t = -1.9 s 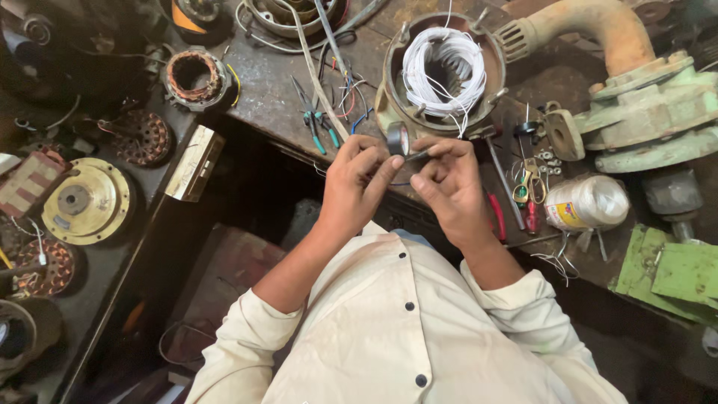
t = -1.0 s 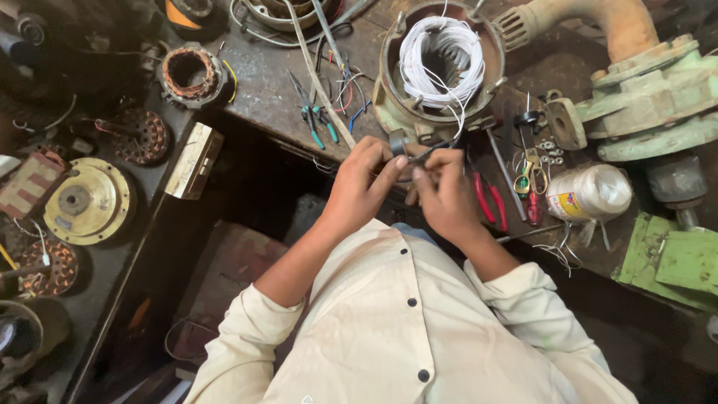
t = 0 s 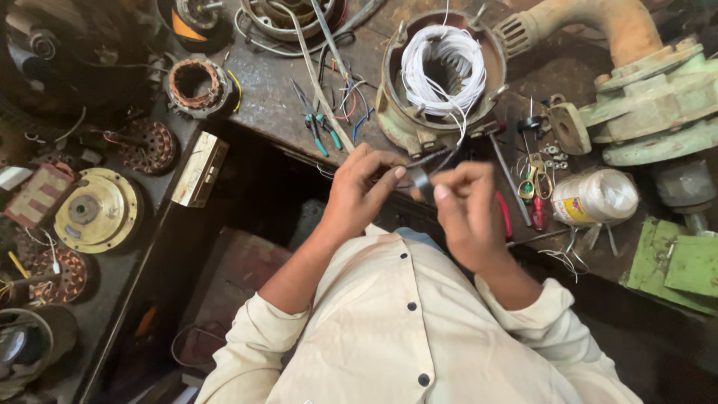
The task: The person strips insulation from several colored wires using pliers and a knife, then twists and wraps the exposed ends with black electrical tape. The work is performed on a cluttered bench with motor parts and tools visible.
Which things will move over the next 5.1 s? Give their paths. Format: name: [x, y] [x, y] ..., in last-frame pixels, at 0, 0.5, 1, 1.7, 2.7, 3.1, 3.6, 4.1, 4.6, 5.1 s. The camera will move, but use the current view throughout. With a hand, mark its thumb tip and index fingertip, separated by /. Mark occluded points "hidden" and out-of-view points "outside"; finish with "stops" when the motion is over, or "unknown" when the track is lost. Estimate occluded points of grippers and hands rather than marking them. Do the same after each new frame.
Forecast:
black electrical tape roll: [420, 183] [399, 149] [407, 149] [402, 155] [409, 157] [401, 144] [405, 151] [411, 163] [411, 172] [439, 181]
grey cable with colored wire ends: [330, 112] [334, 116] [331, 113] [328, 113] [334, 109] [329, 105] [334, 109] [345, 107] [350, 113] [348, 112]
left hand: [399, 173]/[396, 166] [401, 167]/[388, 171] [403, 171]/[393, 173] [402, 177]/[391, 174] [398, 166]/[389, 170] [401, 166]/[388, 170] [394, 176]/[395, 165] [386, 161]/[377, 160] [399, 163]/[388, 175] [420, 164]/[407, 164]
right hand: [440, 188]/[452, 176] [420, 178]/[431, 166] [437, 181]/[448, 175] [427, 182]/[436, 171] [415, 177]/[425, 170] [430, 167]/[442, 158] [446, 164]/[448, 150] [422, 170]/[432, 156] [413, 180]/[410, 161] [425, 179]/[423, 169]

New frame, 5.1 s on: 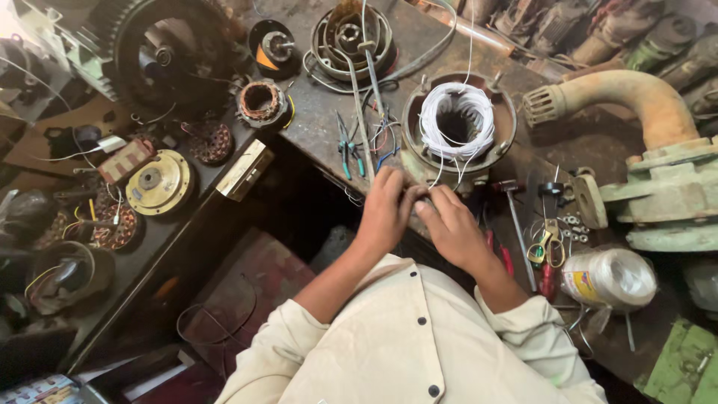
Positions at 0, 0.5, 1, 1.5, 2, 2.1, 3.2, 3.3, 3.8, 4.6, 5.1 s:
black electrical tape roll: [432, 206] [459, 215] [476, 186] [409, 205] [400, 205] [405, 204] [389, 181] [397, 206] [385, 185] [421, 192] [425, 195]
grey cable with colored wire ends: [363, 137] [358, 141] [354, 143] [345, 148] [342, 151] [342, 150] [340, 146] [340, 148] [340, 147] [369, 144] [361, 149]
left hand: [418, 190]/[407, 188] [420, 193]/[414, 188] [394, 199]/[391, 189] [381, 203]/[379, 193] [381, 208]/[379, 195] [377, 201]/[374, 189] [382, 197]/[375, 194] [382, 197]/[376, 192] [382, 188]/[373, 194] [417, 193]/[412, 191] [418, 216]/[417, 205]
right hand: [422, 206]/[423, 199] [466, 204]/[443, 211] [492, 166]/[470, 161] [406, 219]/[411, 211] [391, 224]/[399, 210] [395, 221]/[405, 210] [400, 210]/[407, 183] [407, 209]/[418, 190] [408, 212]/[417, 207] [436, 218]/[446, 213] [446, 223]/[454, 206]

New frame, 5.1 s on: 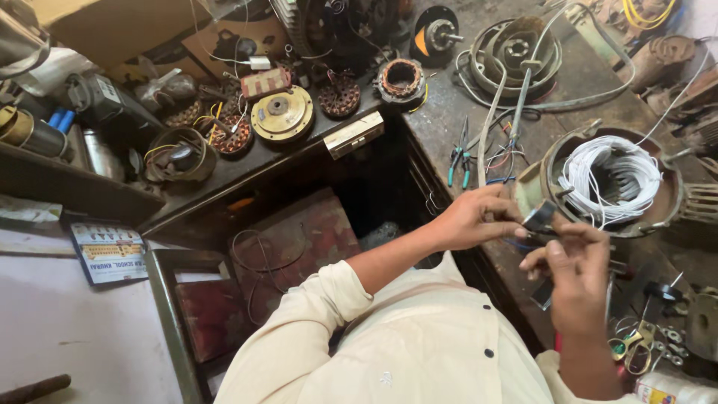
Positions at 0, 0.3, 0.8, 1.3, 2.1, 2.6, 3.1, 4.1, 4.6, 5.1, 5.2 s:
black electrical tape roll: [540, 217] [533, 208] [511, 198] [496, 198] [494, 195] [496, 207] [498, 219] [486, 190] [477, 189] [485, 223] [487, 219]
grey cable with colored wire ends: [482, 146] [487, 154] [493, 134] [479, 133] [488, 133] [488, 132] [496, 133] [490, 133] [492, 137] stops
left hand: [521, 234]/[520, 222] [529, 225]/[522, 218] [521, 216]/[511, 211] [505, 220]/[506, 205] [513, 215]/[503, 208] [506, 218]/[505, 204] [514, 205]/[503, 203] [508, 197]/[489, 205] [505, 209]/[491, 208] [525, 214]/[510, 208] [526, 211]/[513, 206]
right hand: [555, 252]/[569, 238] [528, 244]/[545, 240] [548, 246]/[567, 242] [551, 229]/[557, 223] [540, 228]/[553, 222] [554, 226]/[565, 217] [541, 226]/[555, 221] [533, 219]/[546, 213] [553, 213]/[553, 202] [518, 225]/[523, 208] [516, 226]/[514, 208]

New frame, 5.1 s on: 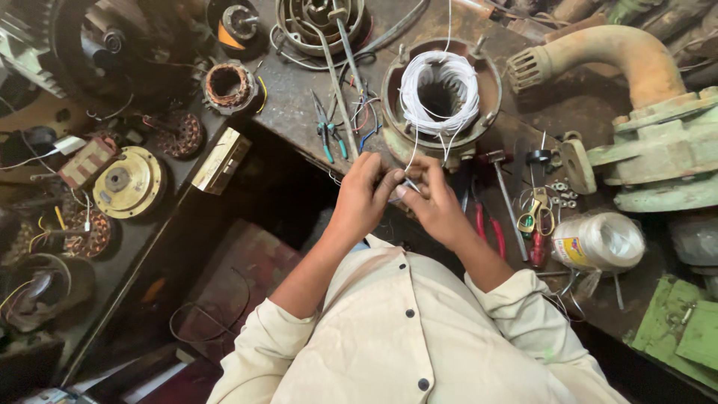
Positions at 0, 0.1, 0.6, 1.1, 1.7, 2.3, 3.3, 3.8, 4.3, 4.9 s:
black electrical tape roll: [406, 189] [407, 184] [423, 258] [535, 166] stops
grey cable with colored wire ends: [346, 118] [345, 118] [345, 113] [355, 116] [339, 63] [342, 76] [369, 138] [350, 88] [356, 89] [356, 89]
motor stator housing with white windings: [440, 95] [440, 95] [440, 95] [440, 95] [440, 95] [452, 64] [468, 45] [462, 47] [452, 65] [465, 71]
left hand: [401, 175]/[386, 175] [401, 172]/[388, 172] [390, 158]/[387, 170] [424, 168]/[422, 170] [406, 78]/[395, 61] [427, 4]/outside [466, 94]/[475, 110] [439, 105]/[450, 83] [434, 115]/[402, 34] [433, 97]/[434, 37]
right hand: [402, 187]/[405, 168] [403, 188]/[398, 170] [434, 261]/[420, 266] [451, 212]/[452, 204] [421, 196]/[419, 202] [422, 199]/[418, 190] [422, 198]/[414, 192] [426, 199]/[415, 190] [509, 92]/[516, 73] [490, 107]/[492, 97]

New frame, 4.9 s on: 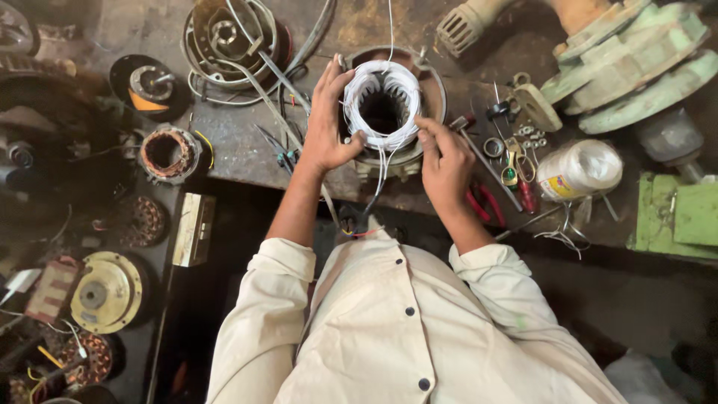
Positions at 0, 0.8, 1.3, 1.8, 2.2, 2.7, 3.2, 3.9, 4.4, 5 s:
grey cable with colored wire ends: [294, 138] [292, 145] [300, 187] [290, 164] [303, 168] [300, 174] [297, 176] [296, 171] [309, 173] [302, 159]
motor stator housing with white windings: [384, 107] [369, 125] stops
left hand: [364, 131]/[346, 71] [325, 215]/[306, 183] [358, 243]/[359, 226] [323, 209]/[309, 189] [341, 223]/[336, 220] [333, 239]/[329, 237] [327, 234]/[323, 236] [324, 231]/[319, 217] [328, 234]/[317, 228] [354, 217]/[350, 223]
right hand: [421, 128]/[421, 117] [407, 29]/[394, 25] [403, 137]/[407, 128] [417, 134]/[400, 133] [385, 159]/[398, 143] [360, 203]/[341, 198] [345, 208]/[330, 209] [336, 218]/[329, 215] [326, 229]/[320, 216] [370, 227]/[369, 202]

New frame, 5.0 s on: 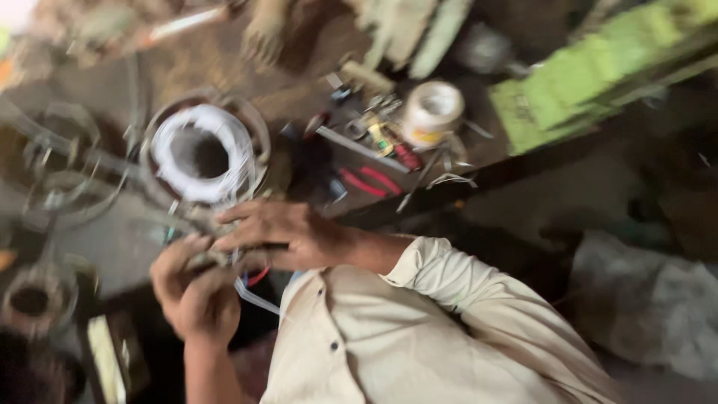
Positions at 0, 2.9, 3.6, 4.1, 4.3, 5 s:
grey cable with colored wire ends: [168, 222] [316, 241] [274, 225] [263, 220] [264, 219] [273, 216]
left hand: [235, 260]/[227, 269] [292, 227]/[284, 224] [277, 227]/[271, 218] [270, 223]/[266, 211] [270, 222]/[266, 214] [278, 231]/[266, 238]
right hand: [249, 265]/[233, 243] [356, 267]/[344, 243] [305, 259]/[295, 227] [275, 254]/[272, 216] [273, 252]/[270, 217] [290, 245]/[290, 221]

